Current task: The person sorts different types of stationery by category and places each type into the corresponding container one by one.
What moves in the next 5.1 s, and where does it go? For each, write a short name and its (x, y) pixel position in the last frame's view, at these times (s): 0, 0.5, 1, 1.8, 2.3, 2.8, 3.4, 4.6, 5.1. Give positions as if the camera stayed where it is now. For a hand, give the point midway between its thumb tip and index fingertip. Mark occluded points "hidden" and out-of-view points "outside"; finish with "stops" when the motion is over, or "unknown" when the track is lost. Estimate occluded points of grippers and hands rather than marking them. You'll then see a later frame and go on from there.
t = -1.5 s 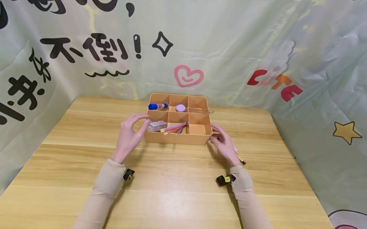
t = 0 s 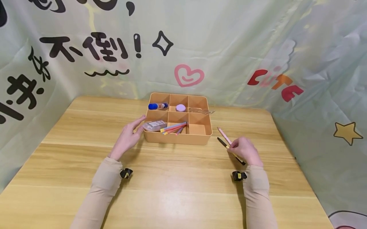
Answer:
yellow and black pen: (231, 151) (230, 150) (230, 140) (234, 126) (235, 126) (237, 124) (242, 120) (218, 126) (214, 128)
right hand: (233, 151) (232, 149) (233, 140) (239, 127) (240, 127) (242, 125) (248, 121) (222, 128) (219, 128)

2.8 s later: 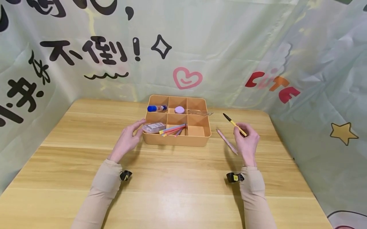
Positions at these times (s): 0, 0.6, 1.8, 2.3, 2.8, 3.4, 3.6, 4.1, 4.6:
yellow and black pen: (235, 125) (240, 121) (216, 127) (213, 129) (202, 133) stops
right hand: (240, 126) (245, 122) (221, 129) (217, 129) (225, 127) (231, 141) (231, 146) (232, 150) (233, 151)

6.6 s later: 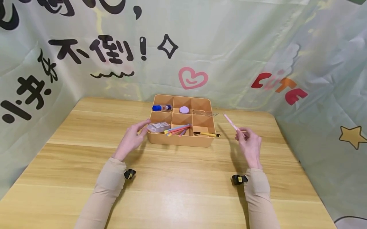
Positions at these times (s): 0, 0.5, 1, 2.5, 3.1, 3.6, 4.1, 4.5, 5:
pink pen: (235, 127) (238, 123) (238, 120) (223, 125) (221, 128) (220, 129) (218, 130) (218, 131) (217, 133)
right hand: (242, 130) (245, 126) (247, 124) (234, 126) (230, 128) (229, 129) (228, 130) (226, 130) (225, 132)

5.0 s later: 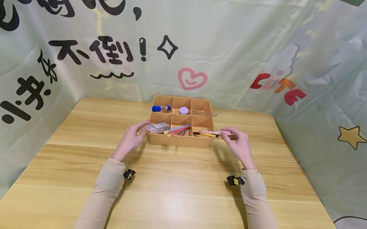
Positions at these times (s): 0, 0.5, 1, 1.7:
pink pen: (217, 133) (215, 134) (211, 133) (204, 132)

